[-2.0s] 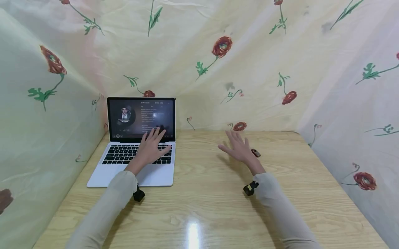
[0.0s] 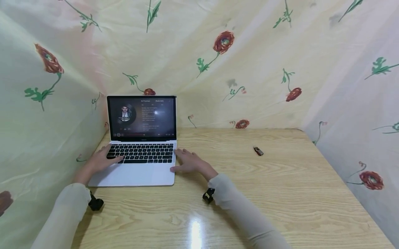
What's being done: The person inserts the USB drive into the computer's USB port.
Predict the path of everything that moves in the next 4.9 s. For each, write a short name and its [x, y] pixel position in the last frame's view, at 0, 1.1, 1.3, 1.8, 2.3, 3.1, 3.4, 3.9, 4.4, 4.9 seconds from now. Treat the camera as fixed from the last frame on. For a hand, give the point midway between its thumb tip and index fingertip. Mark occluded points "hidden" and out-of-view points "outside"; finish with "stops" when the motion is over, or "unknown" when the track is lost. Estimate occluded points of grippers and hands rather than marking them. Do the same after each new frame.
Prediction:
open silver laptop: [142, 142] [142, 142] [142, 143] [149, 143] [155, 143] [168, 143] [174, 144] [183, 144] [192, 143] [198, 143]
left hand: [122, 150] [121, 153] [122, 154] [130, 156] [136, 159] [147, 160] [153, 161] [162, 161] [171, 161] [178, 160]

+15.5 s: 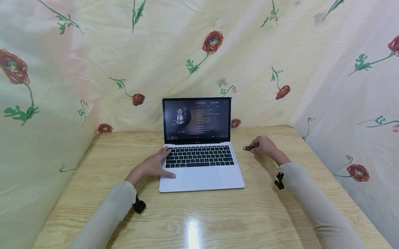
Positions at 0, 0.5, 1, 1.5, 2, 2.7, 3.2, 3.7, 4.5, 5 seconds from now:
small black and red USB drive: [248, 148] [246, 149] [245, 149] [245, 149] [241, 148] stops
right hand: [257, 149] [255, 151] [254, 151] [253, 151] [249, 150] [246, 150] stops

